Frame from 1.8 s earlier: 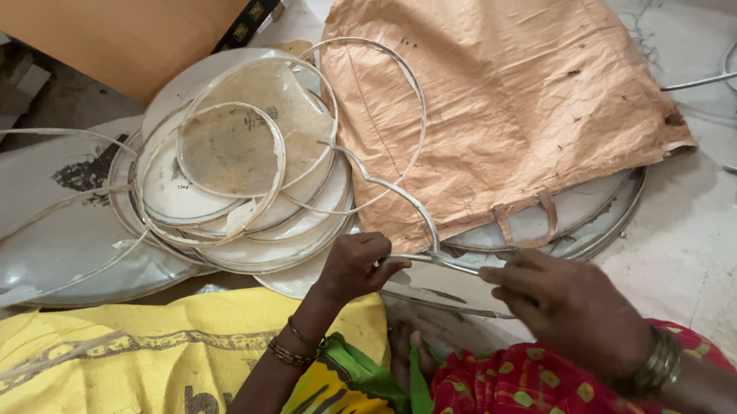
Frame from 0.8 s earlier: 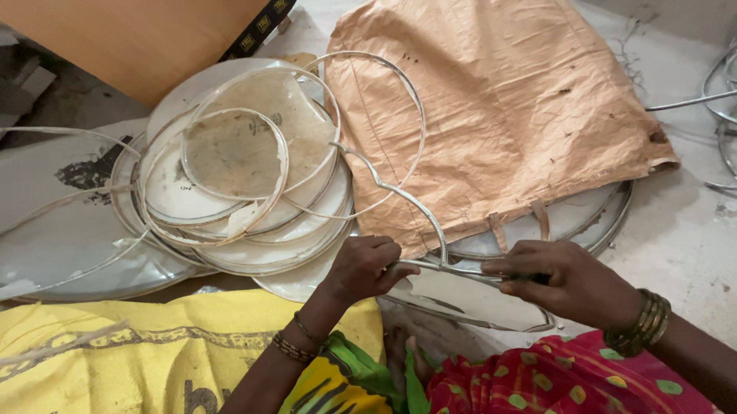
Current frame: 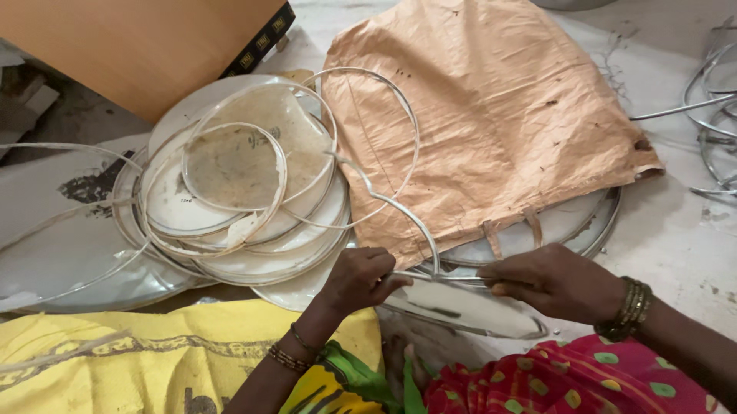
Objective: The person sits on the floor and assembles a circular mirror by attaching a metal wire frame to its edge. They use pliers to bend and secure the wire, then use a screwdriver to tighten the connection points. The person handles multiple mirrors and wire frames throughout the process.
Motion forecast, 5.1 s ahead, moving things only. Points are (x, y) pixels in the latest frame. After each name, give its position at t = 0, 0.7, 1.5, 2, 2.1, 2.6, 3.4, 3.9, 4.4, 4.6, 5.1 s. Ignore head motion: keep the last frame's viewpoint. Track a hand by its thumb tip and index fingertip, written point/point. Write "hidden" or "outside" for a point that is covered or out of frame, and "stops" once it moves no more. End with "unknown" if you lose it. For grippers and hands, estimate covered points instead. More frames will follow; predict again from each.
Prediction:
torn white disc with peeling metal rim: (458, 306) (463, 311) (451, 304) (451, 304) (451, 304) (449, 305) (443, 306) (448, 304) (457, 305) (441, 300) (454, 302)
left hand: (411, 282)/(378, 276) (415, 288)/(382, 278) (412, 280)/(378, 271) (414, 281)/(380, 272) (413, 281)/(380, 272) (415, 285)/(381, 277) (414, 281)/(383, 275) (402, 263)/(389, 270) stops
right hand: (496, 294)/(479, 273) (495, 294)/(477, 277) (507, 313)/(483, 282) (507, 313)/(483, 287) (512, 315)/(485, 288) (517, 319)/(484, 284) (509, 316)/(481, 290) (507, 302)/(480, 280) (500, 298)/(481, 275) (506, 298)/(476, 276) (484, 299)/(464, 277)

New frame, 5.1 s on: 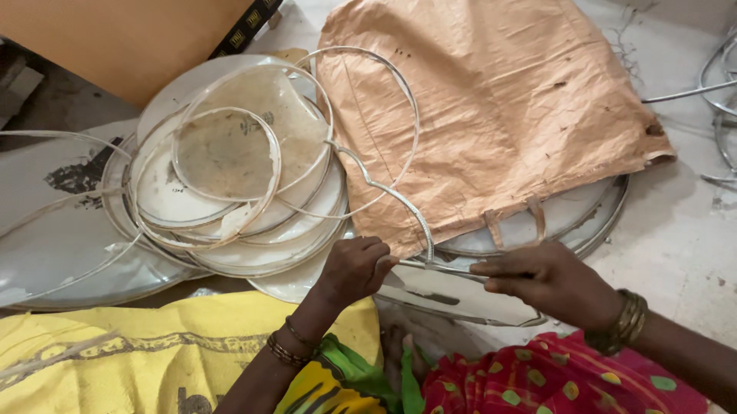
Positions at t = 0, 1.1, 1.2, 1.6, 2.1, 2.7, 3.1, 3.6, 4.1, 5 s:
torn white disc with peeling metal rim: (453, 294) (470, 323) (468, 319) (455, 290) (456, 295) (453, 296) (452, 298) (446, 291) (448, 290) (457, 293)
green-handled screwdriver: (470, 273) (458, 295) (465, 293) (483, 275) (486, 278) (484, 277) (485, 282) (486, 272) (475, 266) (473, 269)
left hand: (396, 256)/(381, 261) (411, 280)/(393, 273) (409, 278)/(390, 273) (401, 265)/(391, 255) (394, 263)/(391, 256) (394, 264)/(390, 258) (395, 269)/(390, 264) (393, 265)/(389, 260) stops
right hand: (483, 292)/(463, 270) (475, 302)/(464, 303) (484, 301)/(469, 299) (507, 301)/(492, 269) (510, 302)/(490, 267) (513, 300)/(490, 269) (526, 310)/(495, 276) (511, 292)/(482, 261) (500, 282)/(477, 260) (498, 287)/(473, 260)

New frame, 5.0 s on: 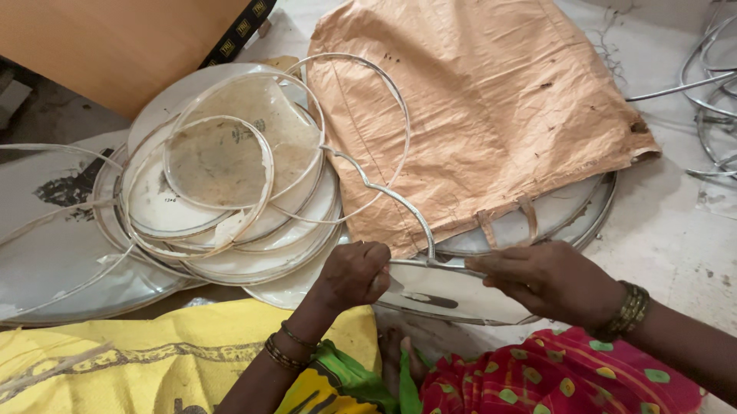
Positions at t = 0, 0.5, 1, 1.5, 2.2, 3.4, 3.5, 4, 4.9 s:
torn white disc with peeling metal rim: (451, 293) (464, 306) (407, 283) (415, 250) (457, 284) (463, 312) (463, 312) (457, 309) (473, 330)
green-handled screwdriver: (466, 269) (476, 281) (736, 321) outside hidden hidden hidden hidden hidden
small red screwdriver: hidden hidden outside outside outside (512, 315) (507, 313) (496, 307) (474, 302)
left hand: (383, 269)/(379, 266) (390, 277)/(385, 272) (350, 245)/(347, 245) (373, 215)/(374, 214) (399, 241)/(406, 237) (423, 283)/(425, 276) (424, 283)/(426, 276) (416, 280)/(418, 272) (418, 289)/(424, 277)
right hand: (491, 287)/(466, 260) (484, 289)/(468, 277) (716, 332)/(728, 318) outside outside (519, 329)/(499, 299) (517, 325)/(493, 293) (509, 319)/(491, 293) (474, 300)/(483, 315)

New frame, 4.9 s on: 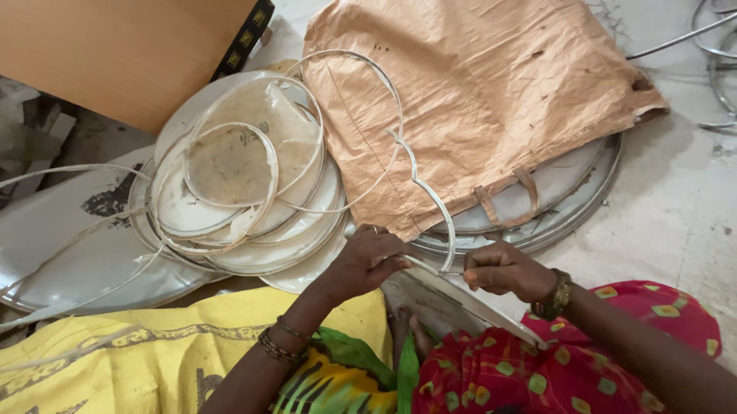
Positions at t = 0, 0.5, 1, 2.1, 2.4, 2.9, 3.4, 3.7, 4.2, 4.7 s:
torn white disc with peeling metal rim: (463, 301) (437, 261) (431, 246) (452, 283) (451, 290) (452, 289) (433, 260) (429, 251) (437, 249) (446, 290)
small red screwdriver: (461, 274) (461, 236) (427, 216) (436, 252) (435, 260) (437, 249) (428, 218) (431, 217) (432, 222) (450, 246)
left hand: (409, 266)/(414, 254) (407, 226)/(407, 220) (384, 209)/(384, 207) (392, 250)/(395, 241) (392, 259)/(396, 249) (397, 248)/(402, 240) (396, 210)/(396, 203) (396, 203)/(394, 197) (400, 207)/(399, 196) (409, 247)/(418, 231)
right hand: (468, 274)/(479, 289) (457, 240)/(473, 239) (424, 217)/(436, 220) (441, 251)/(455, 259) (442, 259)/(459, 274) (437, 240)/(445, 248) (427, 217)/(440, 216) (427, 216)/(439, 217) (423, 222)/(429, 219) (452, 258)/(476, 248)

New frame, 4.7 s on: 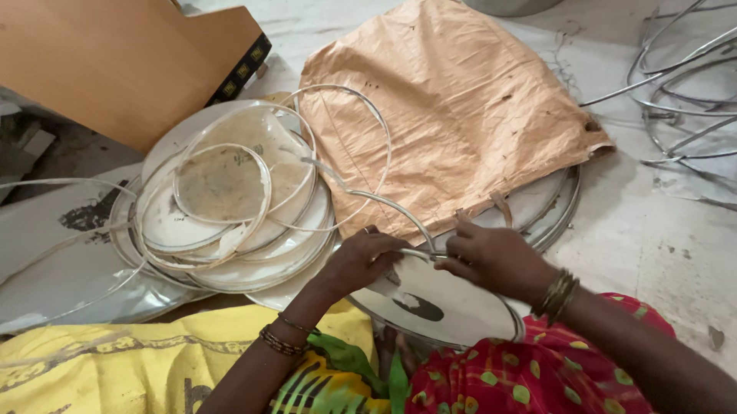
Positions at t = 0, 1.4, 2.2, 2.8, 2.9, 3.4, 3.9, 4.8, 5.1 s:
torn white disc with peeling metal rim: (435, 301) (420, 281) (401, 176) (424, 203) (430, 204) (435, 198) (408, 146) (425, 153) (426, 156)
small red screwdriver: (441, 255) (530, 197) (626, 279) stops
red-handled pliers: (677, 385) (677, 385) (677, 385) (677, 385) (677, 385) (677, 385) (675, 402) (708, 377) (580, 306)
left hand: (400, 261)/(409, 245) (393, 247)/(394, 241) (376, 206)/(374, 205) (394, 175)/(352, 146) (410, 177)/(381, 154) (426, 168)/(420, 158) (385, 125)/(385, 136) (420, 125)/(411, 116) (421, 131)/(412, 117)
right hand: (441, 269)/(462, 260) (533, 189)/(535, 177) (396, 264)/(409, 213) (409, 296)/(398, 265) (410, 301)/(398, 273) (411, 308)/(420, 266) (665, 408)/(678, 405) (697, 377)/(713, 369) (588, 332)/(550, 289)

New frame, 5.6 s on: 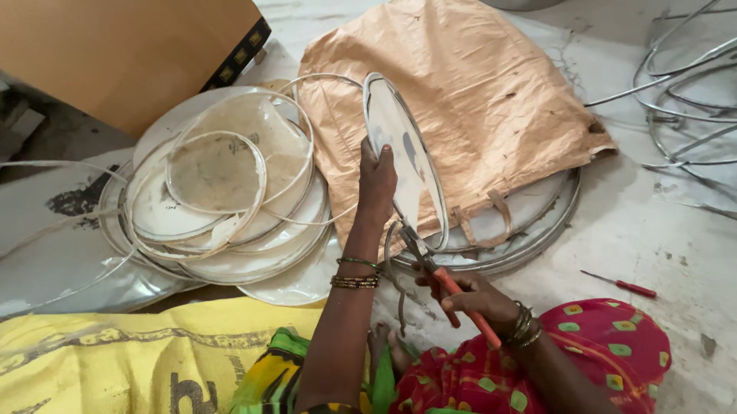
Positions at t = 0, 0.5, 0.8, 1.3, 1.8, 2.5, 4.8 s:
torn white disc with peeling metal rim: (405, 163) (397, 138) (398, 133) (431, 80) (402, 120) (391, 126) (441, 166)
red-handled pliers: (442, 279) (432, 252) (432, 244) (450, 226) (420, 271) (417, 272) hidden
left hand: (388, 149)/(386, 137) (379, 132)/(371, 118) (382, 122)/(373, 114) (439, 85)/(433, 85) (386, 89)/(372, 85) (367, 119)/(363, 112) (385, 127)/(385, 143)
right hand: (448, 302)/(431, 294) (430, 272)/(421, 245) (420, 262)/(410, 253) (438, 241)/(430, 226) (408, 297)/(404, 283) (415, 299)/(410, 284) unknown

